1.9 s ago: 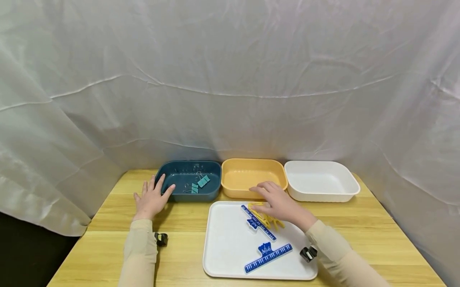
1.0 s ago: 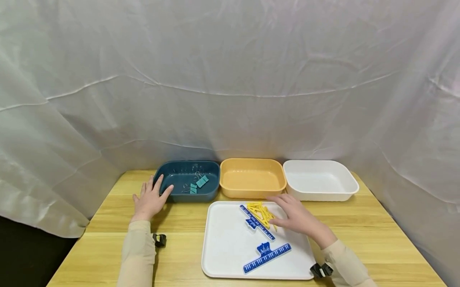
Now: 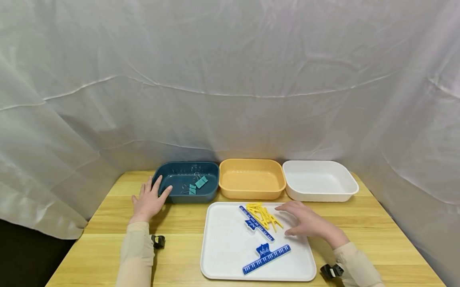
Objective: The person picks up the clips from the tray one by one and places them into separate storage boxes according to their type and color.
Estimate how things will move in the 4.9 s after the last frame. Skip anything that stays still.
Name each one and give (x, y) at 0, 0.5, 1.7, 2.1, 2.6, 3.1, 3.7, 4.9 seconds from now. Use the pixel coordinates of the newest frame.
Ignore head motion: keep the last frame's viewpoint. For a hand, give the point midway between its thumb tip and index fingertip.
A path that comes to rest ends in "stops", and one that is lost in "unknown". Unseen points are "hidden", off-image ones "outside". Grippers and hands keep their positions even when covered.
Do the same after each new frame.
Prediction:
yellow clothespin: (275, 222) (275, 222) (277, 219) (279, 216) (279, 212) (279, 208) (278, 203) (256, 187)
right hand: (281, 221) (279, 223) (285, 219) (285, 214) (284, 209) (285, 206) (284, 201) (261, 185)

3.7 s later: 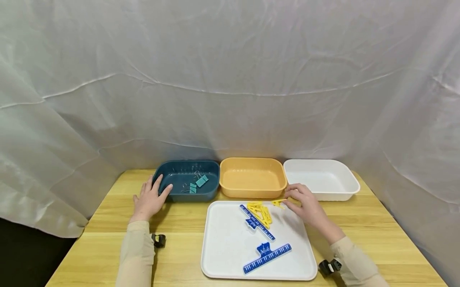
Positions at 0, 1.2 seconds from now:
yellow clothespin: (279, 203) (257, 186)
right hand: (285, 200) (261, 184)

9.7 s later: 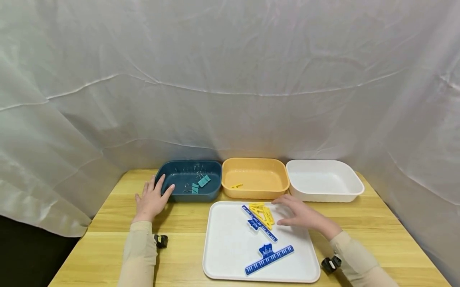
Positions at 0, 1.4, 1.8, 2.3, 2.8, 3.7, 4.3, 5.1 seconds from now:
yellow clothespin: (270, 215) (270, 215) (270, 216) (271, 216) (271, 216) (270, 211) (266, 205) (257, 195)
right hand: (276, 213) (270, 216) (271, 217) (273, 218) (275, 217) (273, 210) (269, 204) (260, 194)

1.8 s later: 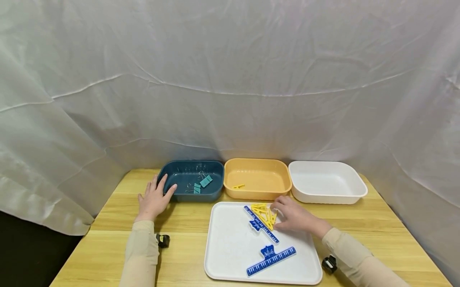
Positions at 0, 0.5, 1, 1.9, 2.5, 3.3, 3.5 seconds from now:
yellow clothespin: (272, 217) (273, 217) (273, 217) (272, 212) (268, 205) (259, 196) (258, 193)
right hand: (273, 218) (275, 219) (277, 218) (275, 211) (271, 204) (263, 194) (261, 192)

